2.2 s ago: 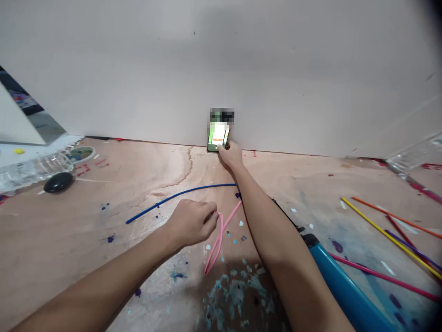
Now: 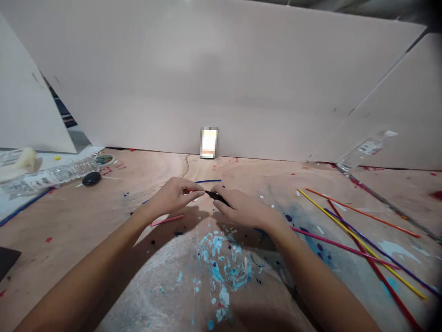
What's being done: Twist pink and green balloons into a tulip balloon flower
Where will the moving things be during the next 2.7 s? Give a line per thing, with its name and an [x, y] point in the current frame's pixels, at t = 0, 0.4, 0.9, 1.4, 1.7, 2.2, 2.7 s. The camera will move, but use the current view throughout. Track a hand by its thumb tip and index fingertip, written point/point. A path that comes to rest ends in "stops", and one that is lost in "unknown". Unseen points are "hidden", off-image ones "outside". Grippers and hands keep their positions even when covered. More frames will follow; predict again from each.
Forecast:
uninflated pink balloon: [156, 223] [160, 222] [160, 222] [159, 221] [176, 224] [190, 159] [161, 247]
blue and black balloon pump: [231, 208] [233, 212] [255, 231] [256, 237] [260, 246] hidden hidden
left hand: [204, 192]/[205, 194] [207, 197]/[210, 199] [207, 200]/[207, 205] [203, 190]/[189, 184] [208, 180]/[200, 183] [179, 169]/[187, 161] [167, 191]/[180, 188]
right hand: [216, 202]/[211, 198] [214, 202]/[209, 202] [214, 205]/[208, 201] [211, 200]/[198, 192] [210, 189]/[204, 182] [183, 181]/[187, 162] [193, 196]/[175, 183]

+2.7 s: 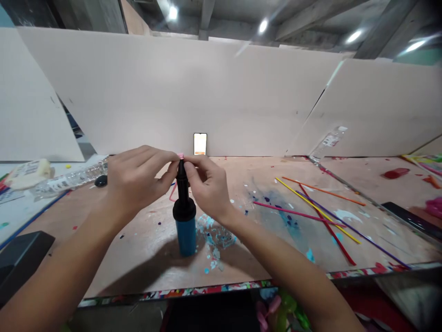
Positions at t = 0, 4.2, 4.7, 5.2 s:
uninflated pink balloon: [173, 191] [251, 203] stops
blue and black balloon pump: [185, 219] [225, 207] stops
green balloon stem with leaves: hidden hidden [233, 259] [231, 272]
pink balloon tulip head: hidden hidden [177, 137] [192, 158]

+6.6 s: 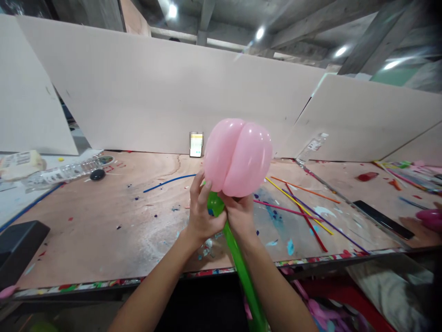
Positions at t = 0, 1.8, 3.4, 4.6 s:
green balloon stem with leaves: [241, 267] [104, 1] [200, 166] [197, 160]
pink balloon tulip head: [238, 158] outside [161, 126] [159, 126]
left hand: [226, 206]/[214, 182] [222, 3]/outside [199, 147]/[195, 142] [194, 141]/[194, 146]
right hand: [217, 190]/[221, 181] [334, 102]/[314, 107] [201, 158]/[203, 162] [195, 163]/[196, 162]

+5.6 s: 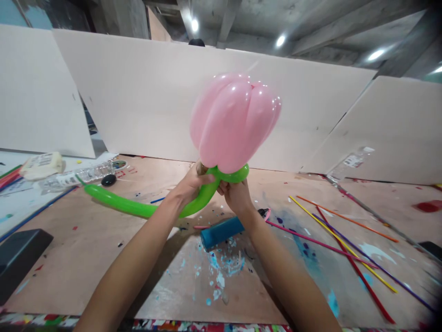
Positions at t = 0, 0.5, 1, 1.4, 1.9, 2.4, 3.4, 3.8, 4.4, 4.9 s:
green balloon stem with leaves: [146, 211] [131, 232] [134, 237] [131, 233] [119, 225] [117, 225] [106, 218] [103, 234] [103, 225] [103, 233]
pink balloon tulip head: [235, 122] [225, 130] [226, 130] [215, 115] [224, 135] [226, 134] [225, 147] [226, 149] [218, 154] [213, 157]
left hand: [222, 178]/[222, 166] [217, 165]/[200, 149] unknown
right hand: [221, 173]/[228, 183] [217, 168]/[221, 181] [218, 173]/[222, 179] [219, 171]/[216, 177] [225, 175]/[222, 174] [233, 166]/[228, 167] [235, 181]/[230, 183] [237, 180]/[233, 183] [221, 186]/[222, 188] [227, 181]/[235, 187]

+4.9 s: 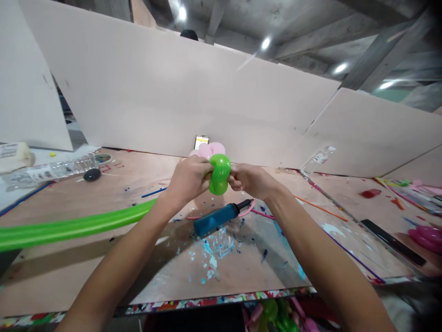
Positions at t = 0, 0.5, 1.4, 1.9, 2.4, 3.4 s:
green balloon stem with leaves: [104, 222] [101, 261] [93, 269] [95, 254] [93, 262] [88, 266]
pink balloon tulip head: [210, 150] [220, 125] [228, 122] [252, 142] [257, 158] [250, 144]
left hand: [210, 173]/[210, 178] [214, 161]/[214, 164] [222, 176]/[227, 156] [212, 166]/[219, 161] [205, 158]/[208, 155] [209, 164]/[210, 152]
right hand: [224, 172]/[230, 177] [231, 175]/[227, 162] [229, 184]/[231, 161] [255, 153]/[273, 132] [252, 177]/[288, 154] [252, 157]/[273, 138]

